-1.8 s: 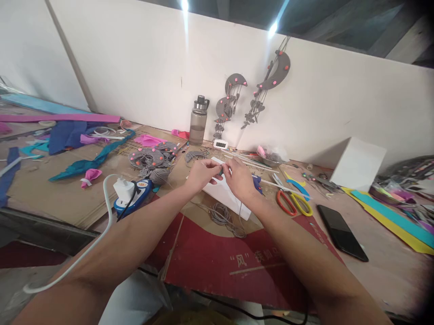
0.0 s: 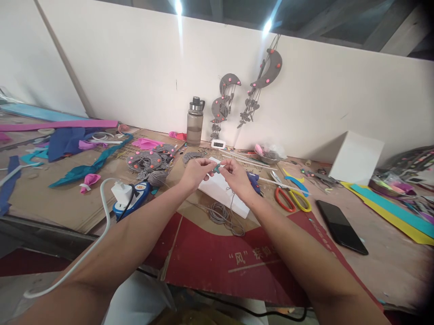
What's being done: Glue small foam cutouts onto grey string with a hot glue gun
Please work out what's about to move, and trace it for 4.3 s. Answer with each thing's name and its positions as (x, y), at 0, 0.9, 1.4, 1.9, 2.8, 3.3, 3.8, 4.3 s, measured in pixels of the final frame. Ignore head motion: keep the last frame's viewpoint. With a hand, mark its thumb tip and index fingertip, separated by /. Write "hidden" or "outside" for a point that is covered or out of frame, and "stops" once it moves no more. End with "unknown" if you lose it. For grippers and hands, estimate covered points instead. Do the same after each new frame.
blue hot glue gun: (254, 181) (254, 181) (254, 181) (250, 178) (246, 176) (256, 162) (242, 169) (242, 169)
grey and teal foam cutout: (218, 168) (219, 169) (208, 162) (190, 154) (208, 153) (211, 159) (215, 160) (217, 160)
left hand: (219, 163)/(217, 168) (221, 165)/(218, 169) (208, 158)/(206, 161) (189, 150)/(188, 154) (206, 152)/(206, 154) (209, 156)/(207, 158) (213, 159)/(211, 161) (216, 160)/(214, 162)
right hand: (220, 168)/(221, 165) (220, 168)/(221, 169) (222, 169)/(220, 173) (244, 175)/(242, 180) (248, 184)/(256, 181) (251, 175)/(252, 169) (239, 182)/(240, 170) (239, 181)/(241, 169)

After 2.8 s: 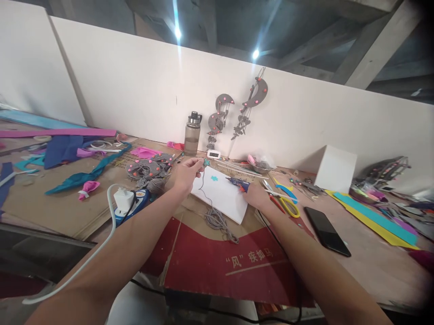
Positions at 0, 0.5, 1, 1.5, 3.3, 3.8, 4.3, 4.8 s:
blue hot glue gun: (240, 184) (249, 171) (237, 177) (237, 177) (246, 175) (243, 185) (250, 190) (250, 190)
grey and teal foam cutout: (206, 162) (208, 167) (212, 169) (214, 169) (210, 168) (214, 169) stops
left hand: (204, 161)/(204, 163) (207, 165)/(205, 167) (211, 168)/(209, 170) (214, 169)/(212, 170) (207, 168)/(206, 169) (212, 168)/(211, 169) (213, 169)/(213, 170) (217, 169)/(214, 172)
right hand: (242, 192)/(249, 189) (245, 183)/(246, 178) (234, 189)/(235, 178) (235, 188)/(235, 177) (241, 183)/(241, 180) (247, 183)/(252, 180) (217, 172)/(218, 172) (220, 174)/(218, 177)

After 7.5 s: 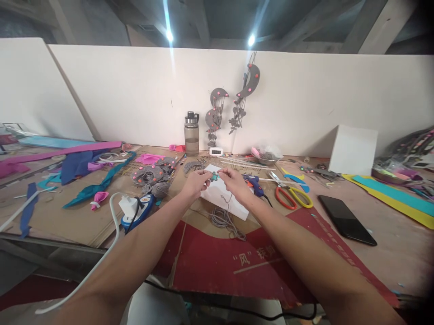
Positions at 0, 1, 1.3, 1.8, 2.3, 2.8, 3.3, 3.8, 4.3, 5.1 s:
blue hot glue gun: (254, 184) (254, 184) (254, 184) (258, 172) (261, 161) (234, 170) (231, 174) (231, 175) (231, 175) hidden
left hand: (215, 175)/(212, 178) (208, 172)/(205, 173) (208, 170)/(204, 172) (209, 169)/(207, 172) (209, 171)/(206, 173) (210, 169)/(204, 173) (210, 170)/(205, 173) stops

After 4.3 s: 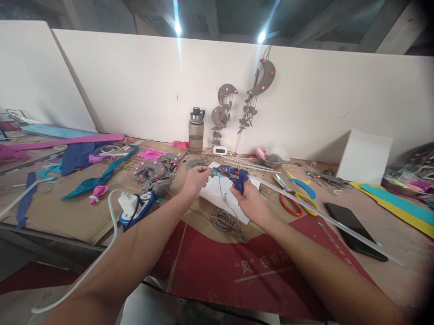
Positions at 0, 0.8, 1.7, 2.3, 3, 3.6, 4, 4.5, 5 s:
blue hot glue gun: (237, 177) hidden (262, 189) stops
grey and teal foam cutout: (214, 172) (215, 170) (221, 173) (225, 183) (224, 181) (227, 185) (224, 179) (222, 175) (224, 173)
left hand: (213, 171)/(210, 174) (216, 169)/(212, 172) (221, 172)/(219, 175) (224, 178)/(223, 181) (224, 179)/(222, 182) (228, 182)/(225, 186) (227, 180)/(222, 180) (222, 176)/(219, 177) (224, 175)/(219, 176)

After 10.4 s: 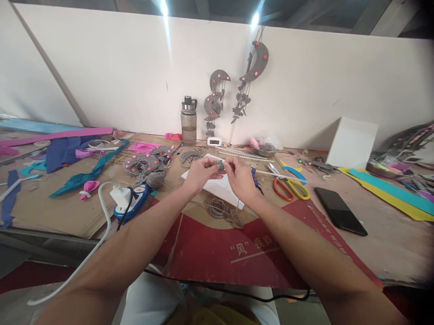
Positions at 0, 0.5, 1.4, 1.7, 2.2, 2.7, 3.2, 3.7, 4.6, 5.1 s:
left hand: (224, 166)/(220, 165) (225, 165)/(220, 165) (224, 162)/(224, 167) (223, 164)/(223, 167) (221, 162)/(221, 165) (214, 159)/(215, 162) (210, 158)/(206, 168) (222, 166)/(221, 169) (220, 165)/(218, 171) (220, 168)/(219, 173)

